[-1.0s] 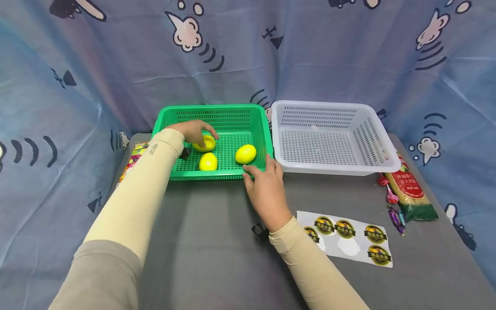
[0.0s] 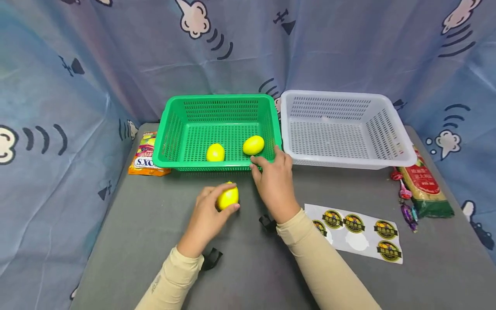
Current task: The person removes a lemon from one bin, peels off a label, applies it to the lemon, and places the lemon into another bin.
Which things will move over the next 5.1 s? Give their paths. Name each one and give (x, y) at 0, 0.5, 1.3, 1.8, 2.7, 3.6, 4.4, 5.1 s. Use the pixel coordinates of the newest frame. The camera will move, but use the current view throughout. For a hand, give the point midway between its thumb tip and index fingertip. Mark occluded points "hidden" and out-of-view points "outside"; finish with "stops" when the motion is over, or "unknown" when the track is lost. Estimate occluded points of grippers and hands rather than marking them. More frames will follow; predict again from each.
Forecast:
yellow lemon: (228, 198) (230, 204) (229, 205) (229, 205) (235, 202) (253, 211) (262, 216) (263, 218)
round black and gold sticker: (319, 228) (319, 228) (317, 230) (315, 232) (273, 210) (252, 212) (263, 217) (265, 219)
left hand: (244, 193) (251, 202) (324, 230) (323, 229) (250, 202) (253, 201) (262, 204) (261, 206)
right hand: (260, 162) (287, 169) (334, 231) (333, 234) (291, 213) (273, 208) (262, 204) (264, 209)

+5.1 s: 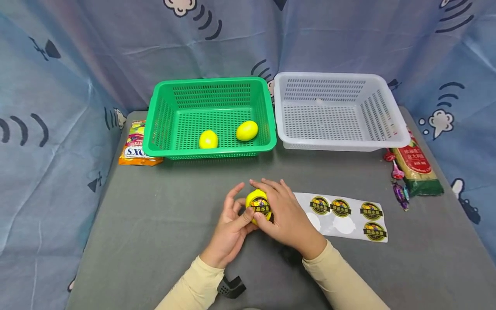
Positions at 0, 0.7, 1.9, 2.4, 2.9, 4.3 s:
yellow lemon: (259, 206) (234, 199) hidden (310, 133) stops
yellow lemon: (208, 139) (208, 139) (208, 139) (208, 139) (208, 139) (236, 200)
round black and gold sticker: (260, 207) (229, 200) hidden (309, 133) stops
left hand: (256, 194) (247, 191) (341, 109) (265, 192) (225, 177) (252, 199)
right hand: (259, 197) (339, 139) (344, 142) (335, 134) (254, 149) (256, 150)

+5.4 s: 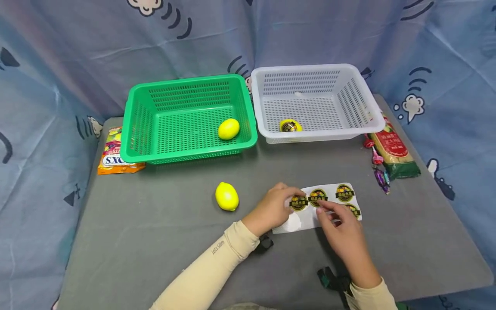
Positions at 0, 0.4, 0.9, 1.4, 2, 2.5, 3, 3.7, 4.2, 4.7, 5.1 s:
yellow lemon: (226, 196) (226, 196) (230, 196) (225, 200) (241, 196) (242, 194) (251, 195) (251, 197) (254, 199) (254, 201) (251, 198)
round black and gold sticker: (298, 201) (299, 211) (302, 204) (263, 201) (250, 196) (250, 196) (258, 197) (251, 199) (261, 197) (258, 205) (254, 200)
left hand: (306, 201) (308, 210) (250, 190) (227, 200) (252, 195) (246, 189) (249, 193) (246, 191) (253, 194) (255, 197) (250, 194)
right hand: (325, 205) (317, 210) (317, 205) (279, 200) (264, 196) (265, 196) (263, 183) (264, 184) (257, 182) (262, 180) (267, 177)

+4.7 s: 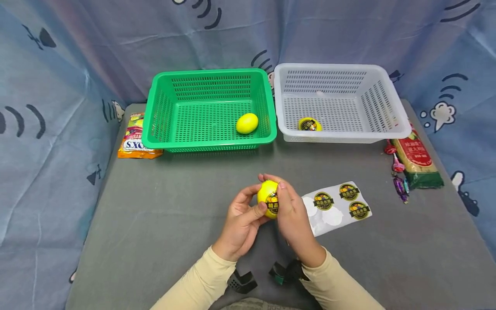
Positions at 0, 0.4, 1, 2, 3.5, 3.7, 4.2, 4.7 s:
yellow lemon: (270, 198) (267, 195) (269, 195) (244, 187) (294, 103) stops
yellow lemon: (247, 123) (247, 123) (247, 123) (247, 123) (247, 123) (247, 123) (247, 123) (241, 106)
round black and gold sticker: (274, 203) (270, 197) (273, 197) (241, 185) (299, 102) stops
left hand: (271, 195) (266, 191) (267, 190) (249, 179) (248, 186) (242, 181) (266, 102) (257, 105)
right hand: (279, 178) (283, 175) (285, 183) (335, 133) (302, 124) (266, 135) (260, 143) (261, 143)

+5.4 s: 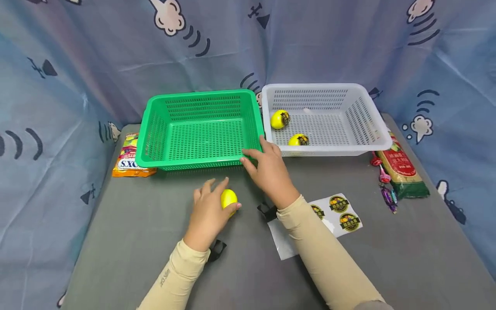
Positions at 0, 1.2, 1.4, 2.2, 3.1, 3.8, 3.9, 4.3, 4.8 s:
yellow lemon: (229, 200) (227, 202) (227, 202) (229, 199) (258, 212) (253, 211) (256, 209) (236, 198) (234, 200)
white sticker backing sheet: (322, 224) (283, 221) (276, 225) (283, 211) stops
round black and gold sticker: (317, 213) (284, 210) (280, 216) (294, 213) (261, 215) (254, 209) (258, 208) (234, 196) (232, 199)
left hand: (244, 192) (293, 206) (287, 212) (243, 196) (259, 196) (257, 195) (258, 195) (242, 189) (251, 196)
right hand: (253, 156) (313, 205) (297, 211) (310, 213) (279, 210) (257, 201) (260, 198) (263, 203) (252, 208)

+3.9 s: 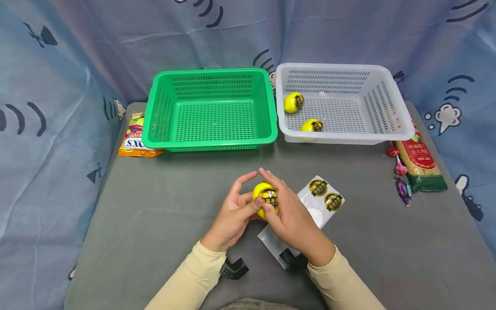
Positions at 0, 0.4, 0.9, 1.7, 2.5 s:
yellow lemon: (266, 201) (245, 188) (243, 190) (254, 193) (269, 147)
round black and gold sticker: (269, 200) (244, 186) (241, 189) (256, 190) (273, 144)
left hand: (268, 186) (252, 179) (261, 186) (264, 184) (283, 143)
right hand: (270, 189) (273, 194) (262, 198) (267, 185) (338, 136)

